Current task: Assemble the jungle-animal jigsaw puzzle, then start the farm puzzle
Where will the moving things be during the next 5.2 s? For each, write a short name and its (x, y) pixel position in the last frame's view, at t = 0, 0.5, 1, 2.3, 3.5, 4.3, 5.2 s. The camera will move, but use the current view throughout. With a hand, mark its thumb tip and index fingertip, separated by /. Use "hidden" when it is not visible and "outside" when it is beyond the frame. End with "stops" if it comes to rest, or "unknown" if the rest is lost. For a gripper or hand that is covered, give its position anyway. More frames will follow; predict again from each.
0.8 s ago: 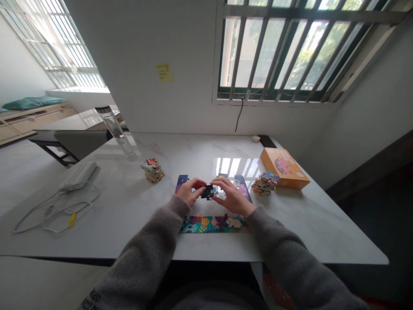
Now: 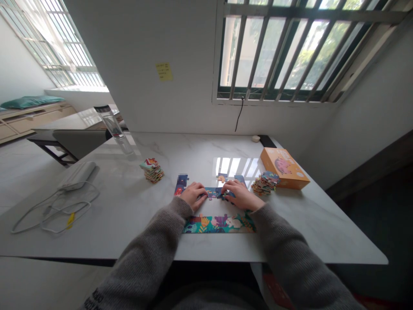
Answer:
teal puzzle piece: (230, 200) (230, 199) (231, 198) (220, 213) stops
left hand: (206, 196)/(208, 198) (207, 197)/(211, 195) (213, 205)/(217, 194) (210, 199)/(214, 193) (207, 200)/(212, 197) stops

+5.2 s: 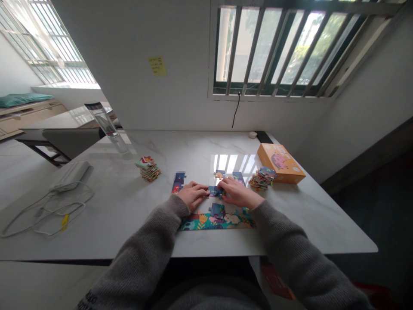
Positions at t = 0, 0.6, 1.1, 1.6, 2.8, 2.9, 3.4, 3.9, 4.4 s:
dark blue puzzle piece: (216, 191) (216, 187) (209, 189) (186, 185) (198, 190) (198, 189) (198, 198) stops
short strip of joined blue puzzle pieces: (203, 189) (203, 189) (203, 189) (203, 189) (213, 188) stops
left hand: (203, 198)/(210, 195) (204, 194)/(210, 193) (206, 193)/(206, 186) (189, 189)/(190, 184) (197, 194)/(203, 191) (197, 194)/(203, 191) (195, 201)/(198, 196) (196, 201)/(198, 198) (195, 202)/(199, 191)
right hand: (224, 196)/(218, 191) (222, 191)/(216, 184) (213, 193)/(208, 185) (211, 195)/(209, 190) (225, 192)/(218, 190) (225, 192)/(218, 190) (225, 192)/(218, 190) (224, 181)/(219, 178) (222, 176)/(220, 170)

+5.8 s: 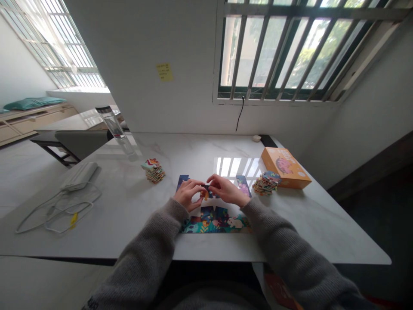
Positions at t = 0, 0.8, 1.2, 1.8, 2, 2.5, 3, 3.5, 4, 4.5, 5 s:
teal puzzle piece: (221, 213) (221, 213) (221, 213) (221, 213) (221, 213) (221, 212) (215, 198) (201, 187) (201, 192) stops
puzzle piece with orange animal: (206, 192) (201, 195) (201, 194) (203, 197) (205, 211) (203, 212) (205, 215) stops
left hand: (200, 196)/(205, 191) (201, 196)/(206, 193) (201, 196)/(208, 194) (200, 201)/(205, 192) (201, 215)/(209, 207) (205, 220)/(209, 211) (209, 207)/(211, 199) (199, 193)/(204, 187) (199, 196)/(204, 193) (198, 198)/(208, 195) (200, 197)/(207, 195)
right hand: (209, 188)/(207, 184) (217, 199)/(212, 196) (217, 199)/(212, 196) (218, 200)/(213, 197) (219, 200)/(212, 196) (221, 222)/(219, 211) (220, 205)/(216, 196) (219, 196)/(215, 189) (223, 202)/(214, 195) (222, 200)/(213, 195) (220, 200)/(214, 197)

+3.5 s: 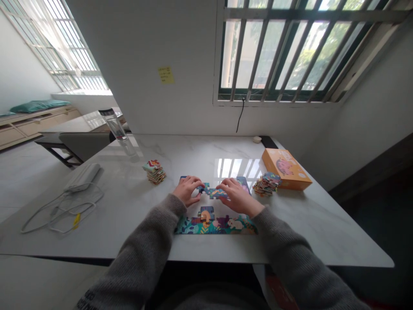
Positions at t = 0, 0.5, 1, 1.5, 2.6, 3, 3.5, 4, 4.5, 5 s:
puzzle piece with orange animal: (205, 216) (205, 216) (205, 216) (205, 216) (206, 216) (208, 208) (190, 189) (190, 188) (195, 194) (196, 194)
left hand: (200, 194)/(204, 188) (200, 197)/(205, 194) (199, 199)/(208, 196) (200, 198)/(208, 196) (199, 193)/(202, 194) (206, 211)/(207, 202) (188, 193)/(191, 189) (188, 193)/(191, 189) (194, 197)/(200, 193) (189, 189)/(194, 183)
right hand: (220, 197)/(215, 190) (223, 203)/(215, 196) (222, 201)/(214, 196) (220, 201)/(214, 198) (212, 218)/(208, 212) (214, 210)/(211, 204) (215, 195)/(211, 192) (210, 194)/(209, 190) (214, 196)/(213, 193) (214, 195)/(211, 193)

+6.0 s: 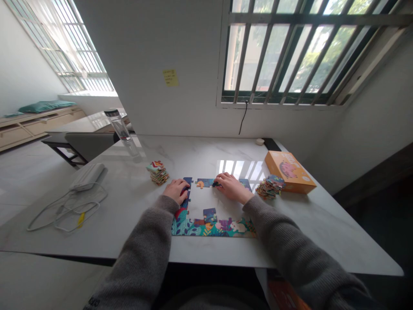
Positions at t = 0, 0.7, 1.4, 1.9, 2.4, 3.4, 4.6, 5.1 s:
short strip of joined blue puzzle pieces: hidden (224, 183) (228, 183) (231, 183) (231, 183) (234, 183) (226, 182) (226, 182)
left hand: (186, 192)/(189, 188) (187, 192)/(189, 188) (221, 188)/(224, 182) (224, 188)/(230, 181) (226, 187)/(229, 179) (231, 188)/(237, 181) (197, 194)/(201, 191) (207, 222)/(207, 209)
right hand: (217, 187)/(214, 184) (217, 220)/(213, 214) (242, 206)/(237, 199) (243, 208)/(237, 200) (243, 208)/(238, 200) (243, 208)/(237, 201) (232, 193)/(233, 180) (230, 195)/(233, 182)

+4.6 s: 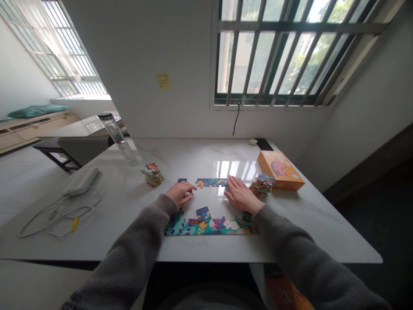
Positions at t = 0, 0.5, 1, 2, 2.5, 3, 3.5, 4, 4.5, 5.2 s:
dark blue puzzle piece: (203, 213) (203, 212) (206, 209) (199, 195) (193, 183) stops
left hand: (192, 194)/(196, 192) (202, 221)/(201, 209) (199, 217)/(204, 204) (194, 201)/(195, 192) (179, 189)/(184, 183) (184, 190)/(188, 183) (186, 191)/(190, 184) (192, 193)/(195, 184) (192, 192)/(195, 182) (182, 198)/(182, 186)
right hand: (225, 193)/(226, 180) (223, 195)/(227, 182) (224, 195)/(226, 182) (203, 200)/(199, 193) (197, 186)/(194, 181) (194, 186)/(190, 182) (201, 184)/(197, 181) (210, 191)/(206, 181) (213, 189)/(210, 178) (230, 201)/(229, 188)

